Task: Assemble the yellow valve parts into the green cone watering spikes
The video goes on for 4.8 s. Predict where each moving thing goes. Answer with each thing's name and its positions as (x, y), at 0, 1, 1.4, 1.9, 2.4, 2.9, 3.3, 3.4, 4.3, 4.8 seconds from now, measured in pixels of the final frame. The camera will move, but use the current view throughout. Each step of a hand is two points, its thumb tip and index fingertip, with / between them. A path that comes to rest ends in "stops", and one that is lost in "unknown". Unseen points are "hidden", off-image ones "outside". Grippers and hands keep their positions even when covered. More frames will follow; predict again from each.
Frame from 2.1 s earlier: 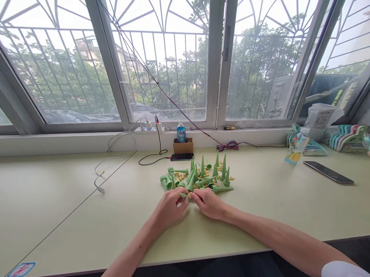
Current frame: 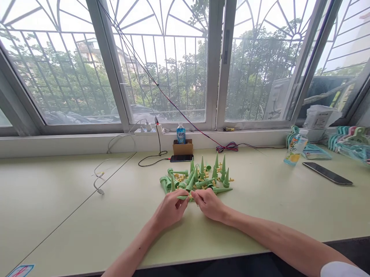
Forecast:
green cone watering spike: (183, 198) (183, 198) (181, 195) (172, 188) (192, 172) (223, 184) (224, 187) (223, 188) stops
yellow valve part: (190, 197) (190, 198) (189, 195) (182, 187) (201, 178) (227, 192) (228, 193) (227, 193) (229, 196) (229, 196)
left hand: (188, 198)/(190, 200) (186, 199)/(191, 200) (186, 195)/(187, 198) (179, 188)/(178, 194) (197, 177)/(196, 181) (223, 190)/(220, 193) (225, 192)/(223, 194) (226, 192)/(224, 192) (206, 189)/(206, 190) (203, 183)/(205, 186)
right hand: (192, 193)/(200, 204) (192, 194)/(198, 201) (192, 191)/(202, 201) (184, 218)/(198, 222) (183, 224)/(199, 227) (183, 234)/(192, 235) (183, 236)/(190, 234) (183, 235)/(192, 234) (185, 225)/(199, 231) (184, 225)/(198, 229)

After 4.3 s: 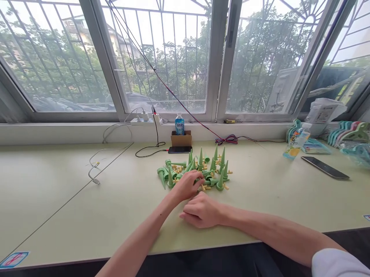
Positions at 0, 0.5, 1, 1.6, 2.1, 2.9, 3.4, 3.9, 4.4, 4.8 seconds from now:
left hand: (204, 180)/(204, 182) (201, 175)/(202, 178) (210, 190)/(208, 192) (203, 192)/(206, 192) (208, 189)/(208, 190) (198, 169)/(198, 172) (196, 169)/(195, 172) (197, 172)/(193, 176) (192, 167)/(190, 171) (188, 164)/(188, 166)
right hand: (181, 215)/(195, 220) (181, 214)/(195, 218) (180, 219)/(194, 222) (180, 220)/(194, 223) (180, 220)/(195, 223) (182, 215)/(197, 218) (224, 157)/(228, 168) (223, 168)/(232, 180) (224, 169)/(235, 178) (207, 161)/(215, 168)

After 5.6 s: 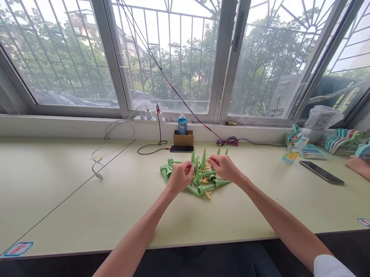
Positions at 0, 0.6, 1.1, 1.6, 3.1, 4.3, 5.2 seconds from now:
left hand: (194, 166)/(193, 173) (196, 168)/(193, 176) (197, 168)/(194, 177) (197, 169)/(194, 178) (197, 170)/(195, 178) (195, 165)/(193, 174) (181, 182)/(183, 182)
right hand: (208, 160)/(209, 166) (220, 172)/(215, 173) (222, 176)/(217, 174) (222, 175)/(216, 174) (223, 177)/(217, 173) (222, 176)/(217, 172) (187, 189)/(185, 192)

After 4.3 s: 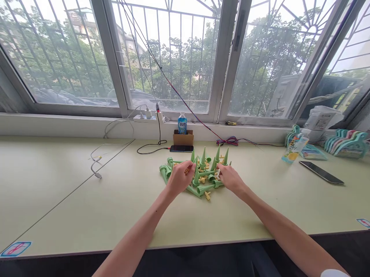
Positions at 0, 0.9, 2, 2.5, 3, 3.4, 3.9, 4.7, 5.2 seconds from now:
green cone watering spike: (193, 191) (193, 191) (193, 191) (193, 191) (195, 189) (193, 190) (185, 188) (170, 173) (167, 170)
left hand: (195, 165)/(193, 174) (181, 182)/(183, 182) (178, 191)/(179, 196) (182, 185)/(183, 187) (181, 190)/(185, 184) (181, 193)/(185, 185) (174, 182)/(177, 183) (174, 180)/(172, 182) (170, 178)/(168, 180)
right hand: (222, 176)/(217, 172) (187, 189)/(185, 192) (186, 191)/(190, 199) (189, 187)/(195, 194) (194, 186)/(195, 186) (196, 186)/(195, 188) (193, 195)/(192, 198) (185, 185)/(183, 186) (181, 195)/(184, 196)

